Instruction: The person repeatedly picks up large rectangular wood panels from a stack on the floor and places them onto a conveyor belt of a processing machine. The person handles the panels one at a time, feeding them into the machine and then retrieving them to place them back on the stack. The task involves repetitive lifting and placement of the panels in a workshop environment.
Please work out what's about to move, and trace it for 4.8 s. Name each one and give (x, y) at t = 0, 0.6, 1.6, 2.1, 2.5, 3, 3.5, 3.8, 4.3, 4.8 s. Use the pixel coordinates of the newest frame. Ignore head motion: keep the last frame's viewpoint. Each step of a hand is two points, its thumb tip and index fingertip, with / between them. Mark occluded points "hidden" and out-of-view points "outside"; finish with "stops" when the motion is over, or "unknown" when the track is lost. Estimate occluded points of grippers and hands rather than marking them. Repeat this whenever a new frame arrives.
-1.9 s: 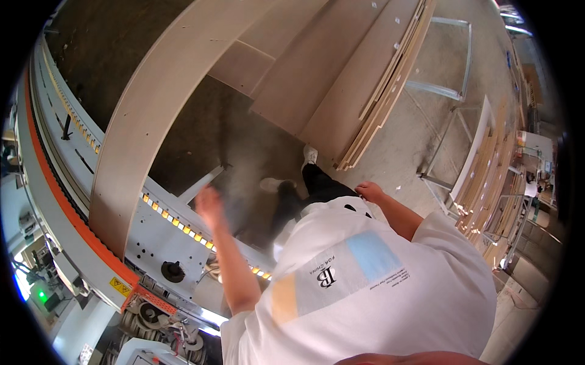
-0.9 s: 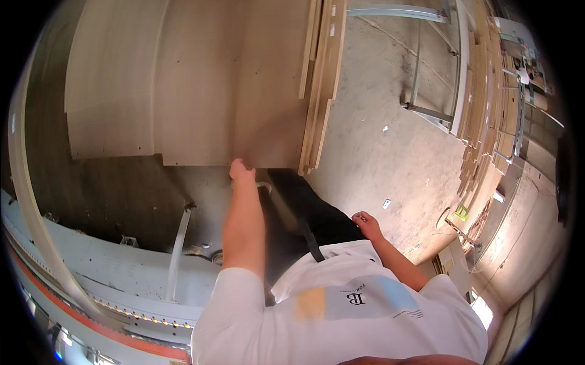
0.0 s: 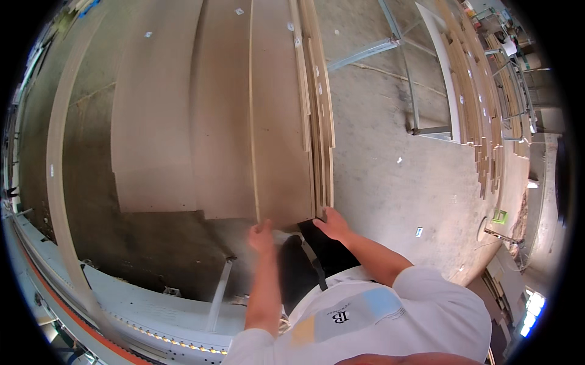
long narrow wood panel: (278, 96) (303, 78) (241, 247) (261, 344) (256, 331) (257, 307) (254, 292) (249, 302) (240, 328) (243, 322)
left hand: (266, 222)/(261, 227) (247, 231)/(249, 233) (260, 335)/(260, 329) outside outside (281, 357)/outside (279, 358)/outside (274, 363)/outside outside outside
right hand: (317, 221)/(325, 211) (317, 208)/(318, 210) (278, 207)/(292, 204) (299, 311)/(304, 297) (295, 232)/(300, 222) (278, 159)/(281, 166) (276, 152)/(280, 157) (278, 162)/(281, 168) (250, 238)/(256, 235) (240, 241)/(248, 237)

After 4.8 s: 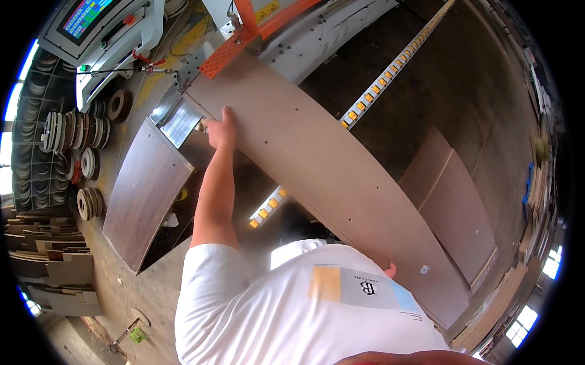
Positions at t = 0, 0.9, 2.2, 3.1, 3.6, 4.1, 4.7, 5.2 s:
long narrow wood panel: (329, 172) (360, 142) (492, 82) stops
large wide wood panel: (459, 214) (459, 214) (459, 214) (459, 214) (453, 210) (451, 228) (448, 223) (431, 200)
left hand: (227, 108)/(209, 123) (256, 77)/(235, 93) (338, 125)/(334, 104) (382, 203)/(380, 204) (415, 205)/(413, 205) (407, 221)/(402, 220) (405, 218)/(400, 216) (371, 174)/(363, 175)
right hand: (400, 259)/(390, 253) (419, 235)/(408, 230) (334, 258)/(332, 259) (319, 269)/(314, 269) (303, 260)/(297, 257) (303, 251)/(297, 247) (303, 266)/(296, 263) (315, 282)/(310, 281)

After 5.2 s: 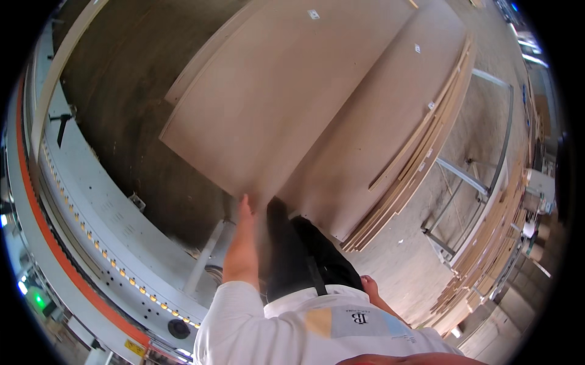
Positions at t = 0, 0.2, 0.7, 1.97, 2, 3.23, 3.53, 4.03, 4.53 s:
large wide wood panel: (279, 82) (260, 104) (258, 95) (266, 105) (264, 107) (259, 94) stops
small square wood panel: hidden (400, 12) (400, 12) (400, 12) (400, 12) (414, 65) (428, 54) (500, 69) (420, 291)
left hand: (243, 194)/(246, 197) (206, 215)/(212, 216) (255, 183)/(258, 185) (266, 164)/(275, 165) (266, 167)/(274, 170) (303, 124)/(301, 104) (301, 123)/(299, 103) (329, 151)/(334, 153) (333, 229)/(338, 233)
right hand: (361, 278)/(360, 278) (368, 273)/(368, 273) (361, 272)/(362, 272) (340, 283)/(339, 284) (339, 281)/(339, 283) (405, 100)/(401, 103) (390, 129)/(388, 133) (404, 174)/(408, 172) (349, 259)/(352, 253)

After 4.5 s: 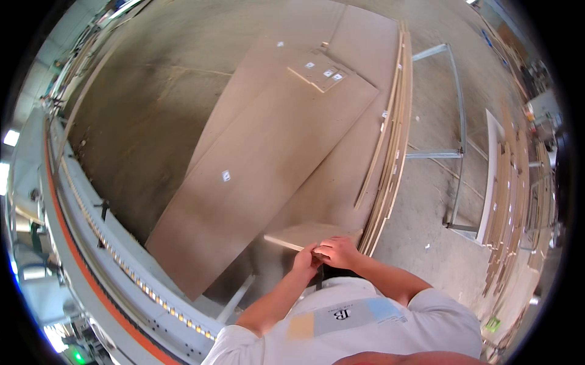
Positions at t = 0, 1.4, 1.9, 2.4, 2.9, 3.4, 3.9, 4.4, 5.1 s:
small square wood panel: (309, 237) outside outside outside (180, 355) (180, 355) hidden hidden hidden
left hand: (313, 244)/(318, 246) outside outside outside/(226, 363) (212, 358)/(209, 357) (277, 283)/(275, 278) (275, 219)/(274, 216) (311, 105)/(308, 96) (319, 95)/(310, 85)
right hand: (321, 258)/(320, 252) (265, 293)/(258, 277) (311, 287)/(307, 273) (322, 287)/(320, 275) (336, 274)/(337, 269) (352, 248)/(354, 247) (342, 179)/(352, 174) (338, 174)/(351, 171) (338, 175)/(351, 172)

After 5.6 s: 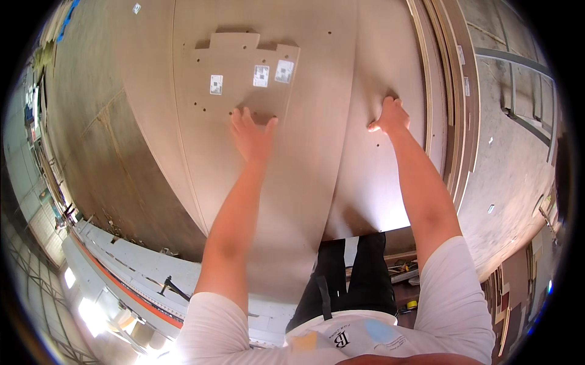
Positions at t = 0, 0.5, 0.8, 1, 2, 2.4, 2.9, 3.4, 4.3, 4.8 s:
small notched wood panel: (222, 80) (271, 170) (297, 193) (298, 190) (301, 313) outside outside (342, 358) outside hidden
short narrow wood strips: (274, 80) (318, 164) (338, 168) (335, 176) (401, 239) (389, 285) (346, 311) (358, 297) (425, 308) (485, 316)
left hand: (275, 121)/(245, 109) (324, 199)/(303, 187) (301, 220)/(282, 214) (304, 221)/(286, 215) (310, 302)/(312, 296) outside (353, 353)/(353, 352) (346, 345)/(342, 342) (297, 348)/(297, 345) (484, 316)/(485, 306)
right hand: (373, 129)/(390, 108) (366, 133)/(378, 123) (344, 185)/(361, 166) (339, 193)/(352, 169) (411, 242)/(422, 224) (406, 272)/(411, 255) (367, 299)/(362, 285) (382, 294)/(378, 282) (434, 312)/(444, 301) (480, 315)/(483, 302)

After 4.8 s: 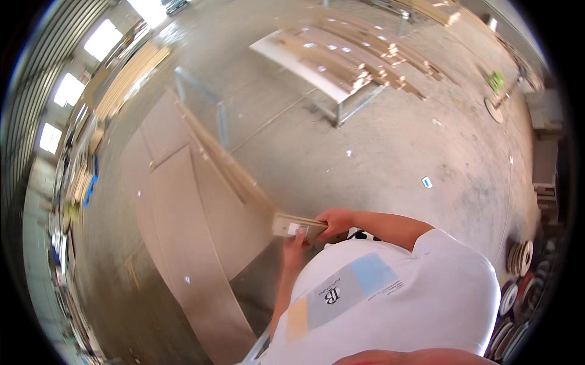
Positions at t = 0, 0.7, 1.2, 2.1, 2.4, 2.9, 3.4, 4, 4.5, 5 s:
short narrow wood strips: (298, 228) (378, 127) (395, 84) (378, 43) (381, 45) hidden hidden hidden hidden hidden
left hand: (300, 230)/(302, 226) (377, 125)/(378, 131) (351, 121)/(348, 123) (367, 104)/(365, 109) (359, 111)/(356, 117) (381, 165)/(379, 169) (396, 232)/(395, 232) (360, 259)/(359, 258) (301, 296)/(303, 292) (260, 323)/(265, 320)
right hand: (321, 239)/(320, 230) (387, 142)/(390, 130) (400, 95)/(406, 88) (386, 47)/(387, 43) (389, 53)/(391, 45) (358, 92)/(352, 91) (357, 133)/(354, 139) (281, 211)/(288, 202) (273, 223)/(277, 221) (246, 259)/(253, 257)

